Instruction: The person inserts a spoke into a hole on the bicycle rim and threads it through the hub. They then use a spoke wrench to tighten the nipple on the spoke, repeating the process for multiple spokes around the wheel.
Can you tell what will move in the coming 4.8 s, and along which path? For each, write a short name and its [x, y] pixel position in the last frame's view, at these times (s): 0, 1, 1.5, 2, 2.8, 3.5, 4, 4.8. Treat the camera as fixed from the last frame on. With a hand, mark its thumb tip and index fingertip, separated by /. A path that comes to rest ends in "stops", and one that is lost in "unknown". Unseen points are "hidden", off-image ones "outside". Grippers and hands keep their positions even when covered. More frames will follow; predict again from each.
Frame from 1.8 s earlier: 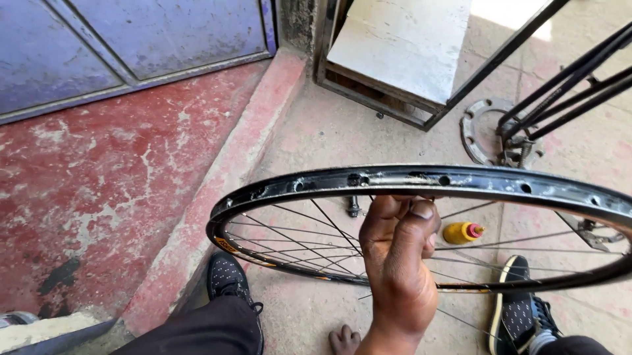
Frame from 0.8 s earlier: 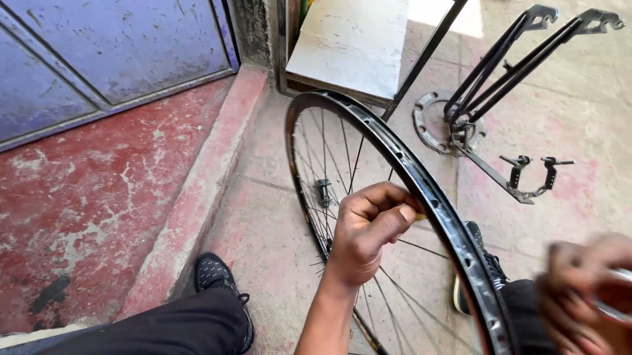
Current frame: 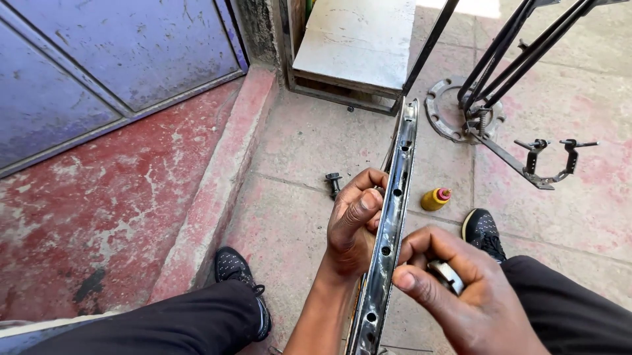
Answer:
black bicycle wheel: [383, 242] [369, 249] [350, 244] [332, 224] [332, 228] [335, 230] stops
round silver spoke wrench: [446, 276] [386, 218] hidden hidden [361, 183] [354, 183] [348, 180] [337, 178]
left hand: [375, 197]/[389, 190] [340, 154]/[369, 167] [359, 232]/[344, 198] [311, 229]/[326, 182] [315, 218]/[322, 182] [313, 236]/[334, 184] [315, 236]/[339, 185] [317, 238]/[336, 192]
right hand: [398, 270]/[407, 276] [363, 213]/[365, 223] [348, 210]/[341, 209] [336, 200]/[326, 202] [352, 203]/[350, 168] [335, 204]/[348, 163] [344, 194]/[345, 165] [346, 188]/[339, 181]

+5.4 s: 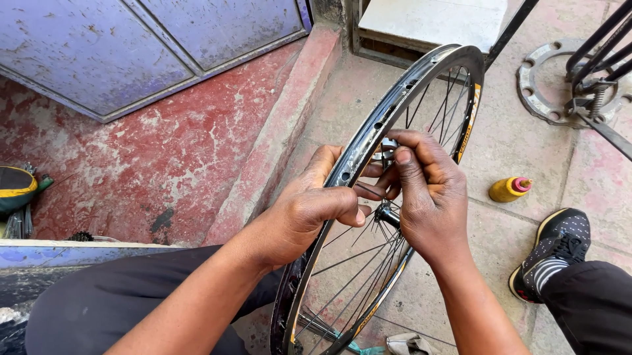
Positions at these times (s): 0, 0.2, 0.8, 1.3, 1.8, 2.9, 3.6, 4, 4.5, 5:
black bicycle wheel: [379, 204] [380, 202] [379, 203] [379, 205] [383, 204] [402, 244] [452, 286] [375, 287] [369, 265] [383, 220]
round silver spoke wrench: [388, 149] [388, 147] [389, 146] [387, 148] [402, 162] [576, 91] [557, 253] [494, 220] [464, 189] [449, 189]
left hand: [355, 213]/[372, 170] [353, 212]/[372, 170] [353, 213]/[373, 172] [355, 219]/[371, 176] [361, 228]/[377, 184] [386, 252]/[391, 207] [390, 148]/[345, 139] [395, 228]/[352, 178] [407, 214]/[438, 183] [383, 161]/[410, 99]
right hand: [400, 149]/[386, 140] [400, 144]/[387, 140] [400, 148]/[389, 143] [380, 167]/[405, 136] [392, 165]/[394, 160] [561, 79]/[522, 86] [546, 247]/[505, 213] [491, 215]/[454, 213] [468, 206]/[445, 185] [396, 190]/[388, 195]

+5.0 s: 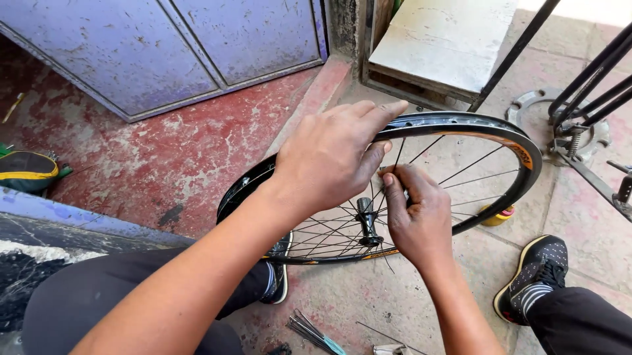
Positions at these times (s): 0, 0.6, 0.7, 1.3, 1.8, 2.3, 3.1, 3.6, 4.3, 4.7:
black bicycle wheel: [377, 197] [388, 180] [386, 176] [377, 167] [369, 170] [379, 195] [385, 186] [397, 183] stops
round silver spoke wrench: [432, 182] [418, 180] [415, 177] hidden hidden hidden hidden hidden hidden [538, 169]
left hand: [381, 147]/[403, 102] [397, 140]/[422, 108] [396, 137]/[419, 105] [383, 140]/[406, 94] [369, 143]/[385, 99] [393, 171]/[407, 137] [414, 169]/[436, 166] [442, 160]/[449, 153] [452, 159]/[456, 153] [454, 158]/[453, 156]
right hand: [389, 176]/[382, 181] [398, 158]/[391, 149] [397, 154]/[390, 147] [386, 145]/[378, 144] [379, 150]/[371, 144] [438, 132]/[436, 137] [457, 141]/[452, 148] [494, 146]/[488, 147] [500, 147]/[489, 147] [494, 147]/[488, 151]

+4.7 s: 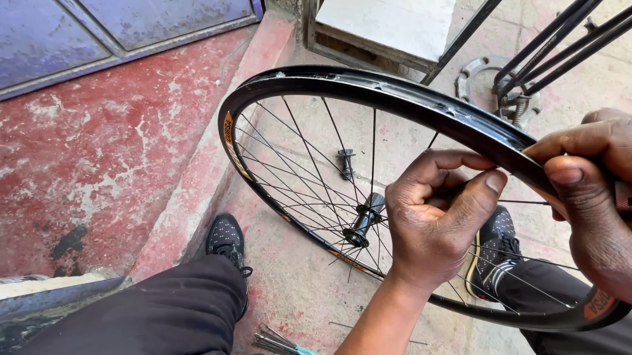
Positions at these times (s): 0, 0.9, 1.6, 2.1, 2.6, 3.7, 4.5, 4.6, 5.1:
round silver spoke wrench: [623, 195] [629, 196] [627, 205] [626, 205] [626, 212] [628, 218] [631, 222] stops
left hand: [497, 177]/[487, 169] [507, 179]/[493, 168] [488, 186]/[487, 175] [492, 182]/[489, 177] [491, 192]/[488, 181] [494, 185]/[494, 189] [489, 189]/[484, 193] [491, 190]/[488, 192] [496, 189]/[494, 193]
right hand: [563, 165]/[524, 158] [570, 163]/[527, 151] [568, 169]/[527, 160] [571, 174]/[526, 163] [565, 177]/[527, 166] [572, 184]/[529, 169] [570, 192]/[527, 175] [573, 192]/[529, 175] [567, 190]/[527, 173]

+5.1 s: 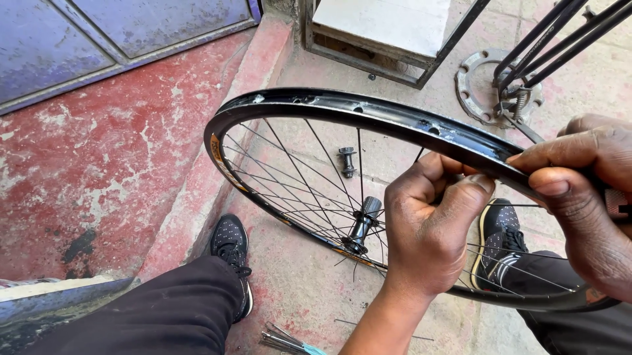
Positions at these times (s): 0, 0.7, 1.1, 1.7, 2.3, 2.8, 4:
black bicycle wheel: [397, 205] [404, 198] [416, 191] [422, 199] [420, 194] [411, 197] [400, 204]
round silver spoke wrench: [617, 204] [605, 182] [606, 164] [591, 167] [603, 160] [616, 177] [596, 196]
left hand: [484, 178]/[482, 183] [479, 179]/[478, 161] [356, 191]/[345, 187] [332, 200]/[361, 212] [334, 202]/[363, 213] [389, 179]/[393, 163] [474, 168]/[464, 165]
right hand: [551, 176]/[516, 162] [490, 167]/[518, 146] [496, 149]/[532, 125] [487, 151]/[523, 139] [520, 144]/[534, 132] [542, 140]/[517, 134] [524, 157]/[498, 150]

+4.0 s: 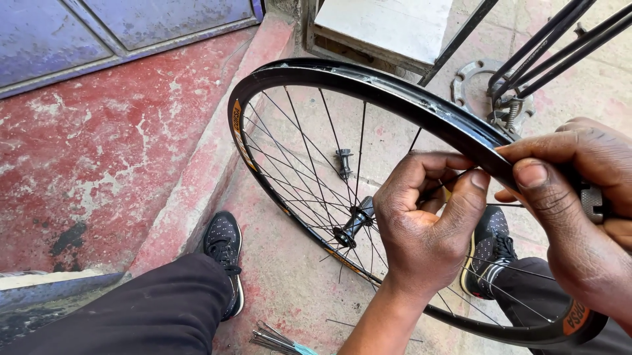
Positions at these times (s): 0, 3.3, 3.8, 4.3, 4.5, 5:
black bicycle wheel: [403, 205] [417, 233] [412, 235] [407, 231] stops
round silver spoke wrench: [591, 203] [351, 299] stops
single black spoke: [374, 330] hidden [589, 218] [582, 247] [566, 255] [568, 249]
left hand: [477, 172]/[466, 169] [499, 231]/[492, 228] [495, 241]/[482, 237] [484, 248]/[460, 251] [476, 251]/[448, 250] [478, 249]/[455, 254]

